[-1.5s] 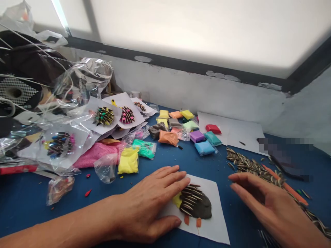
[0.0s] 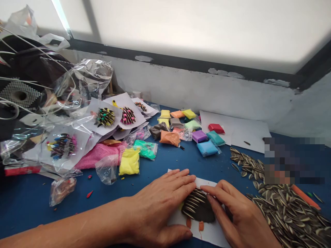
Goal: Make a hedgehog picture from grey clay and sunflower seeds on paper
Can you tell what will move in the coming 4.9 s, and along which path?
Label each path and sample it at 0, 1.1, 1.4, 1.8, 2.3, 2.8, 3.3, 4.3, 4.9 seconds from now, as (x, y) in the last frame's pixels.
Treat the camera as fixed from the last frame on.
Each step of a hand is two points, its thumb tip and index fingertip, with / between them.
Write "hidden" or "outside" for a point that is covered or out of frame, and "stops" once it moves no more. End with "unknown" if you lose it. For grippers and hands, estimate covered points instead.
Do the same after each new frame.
striped sunflower seed: hidden hidden hidden hidden hidden (240, 183) (238, 190) (214, 196) (206, 194)
right hand: (208, 198)/(198, 191) (259, 179)/(251, 174) (257, 179)/(245, 170) (247, 179)/(240, 175) (243, 178)/(232, 172) (242, 184)/(242, 189) (239, 188)/(236, 190) (219, 201)/(212, 197) (213, 199)/(205, 194)

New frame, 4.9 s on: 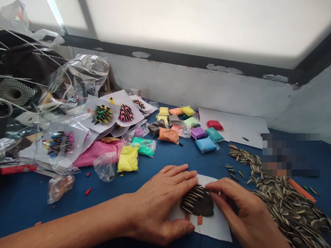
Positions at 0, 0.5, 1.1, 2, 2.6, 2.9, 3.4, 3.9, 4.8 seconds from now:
striped sunflower seed: (232, 170) (232, 170) (232, 170) (235, 176) (212, 196) (208, 194) (205, 192) (206, 195) (206, 195)
striped sunflower seed: (229, 167) (229, 167) (229, 167) (229, 167) (229, 167) (229, 167) (229, 167) (229, 167) (237, 177)
left hand: (191, 233)/(200, 182) (191, 231)/(202, 184) (191, 232)/(199, 179) (189, 230)/(201, 181) (188, 228)/(202, 184) (187, 229)/(204, 188) stops
right hand: (211, 194)/(203, 189) (210, 194)/(203, 194) (227, 186)/(220, 182) (237, 176)/(238, 185) (219, 200)/(214, 200) (216, 198)/(210, 200) (212, 196)/(206, 200) (222, 191)/(218, 189) (239, 180)/(235, 178)

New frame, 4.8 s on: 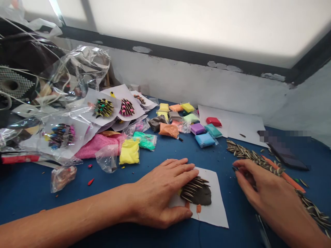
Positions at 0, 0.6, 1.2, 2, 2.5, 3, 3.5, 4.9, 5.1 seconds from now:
striped sunflower seed: (235, 168) (224, 187) (210, 191) (206, 186) (204, 185) (205, 188) stops
striped sunflower seed: hidden (238, 168) (238, 168) (238, 168) (238, 168) (238, 168) (236, 170) (213, 195) (214, 193)
right hand: (237, 172)/(232, 170) (227, 190)/(222, 188) (220, 196)/(212, 193) (213, 193)/(207, 190) (211, 191)/(205, 192) (229, 179)/(225, 179) (239, 170)/(233, 169) (215, 196)/(219, 198) (220, 199)/(213, 194)

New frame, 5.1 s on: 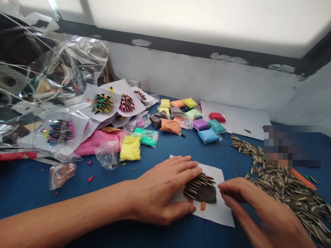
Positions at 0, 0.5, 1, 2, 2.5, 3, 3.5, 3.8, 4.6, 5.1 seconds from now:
striped sunflower seed: (220, 191) (215, 190) (211, 186) (212, 187) (212, 187) (212, 187) hidden hidden hidden hidden
striped sunflower seed: hidden hidden hidden hidden (245, 175) (247, 176) (212, 194) (209, 190) stops
right hand: (227, 197)/(220, 192) (223, 198)/(218, 192) (218, 195)/(211, 190) (223, 192)/(220, 191) (247, 175)/(242, 174) (252, 181)/(248, 177) (219, 201)/(215, 198) (219, 198)/(213, 195) (211, 194)/(208, 194) (218, 192)/(215, 188)

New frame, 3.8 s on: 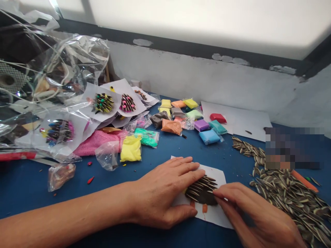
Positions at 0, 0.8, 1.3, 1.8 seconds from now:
right hand: (221, 200)/(215, 197) (213, 195)/(210, 196) (220, 194)/(217, 190) (265, 173)/(262, 176)

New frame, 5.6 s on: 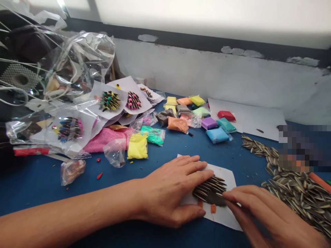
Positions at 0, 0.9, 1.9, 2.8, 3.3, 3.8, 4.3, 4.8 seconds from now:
striped sunflower seed: (220, 195) (214, 192) (217, 194) stops
striped sunflower seed: hidden hidden (266, 182) (258, 183) (231, 194) (228, 193) (227, 191) (229, 194)
right hand: (233, 201)/(224, 194) (221, 200)/(215, 197) (276, 183)/(262, 178) (259, 186)/(256, 186) (240, 202)/(232, 198) (238, 197)/(230, 196) (235, 200)/(228, 198) (273, 186)/(267, 179)

